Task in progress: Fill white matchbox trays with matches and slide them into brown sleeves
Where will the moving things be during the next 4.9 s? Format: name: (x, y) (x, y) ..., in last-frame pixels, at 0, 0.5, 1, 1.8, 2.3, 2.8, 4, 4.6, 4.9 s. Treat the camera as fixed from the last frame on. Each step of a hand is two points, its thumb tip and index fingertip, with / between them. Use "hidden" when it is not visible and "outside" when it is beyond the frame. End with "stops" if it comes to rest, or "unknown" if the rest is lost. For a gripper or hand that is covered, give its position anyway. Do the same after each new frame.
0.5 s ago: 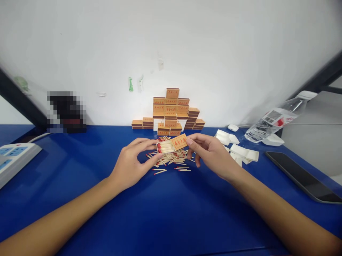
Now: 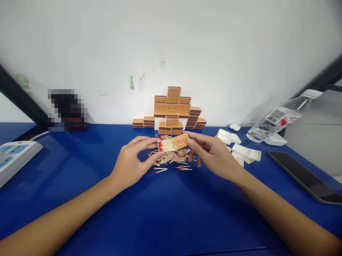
brown matchbox sleeve: (182, 141) (184, 141) (183, 146) (171, 165) (156, 133) (136, 116) (139, 118) stops
white matchbox tray: hidden hidden hidden (224, 148) (224, 148) (224, 148) (223, 147) (176, 183) (177, 183)
left hand: (163, 153)/(162, 143) (163, 154)/(162, 144) (164, 156)/(164, 145) (175, 179)/(171, 152) (156, 143)/(153, 128) (136, 119)/(131, 116) (153, 152)/(154, 148) (174, 199)/(169, 174) (174, 197)/(169, 177)
right hand: (187, 141)/(180, 133) (190, 139)/(181, 137) (190, 140)/(178, 142) (171, 175)/(164, 144) (186, 148)/(177, 137) (191, 141)/(183, 141) (222, 152)/(225, 151) (183, 183)/(186, 184) (188, 170)/(190, 168)

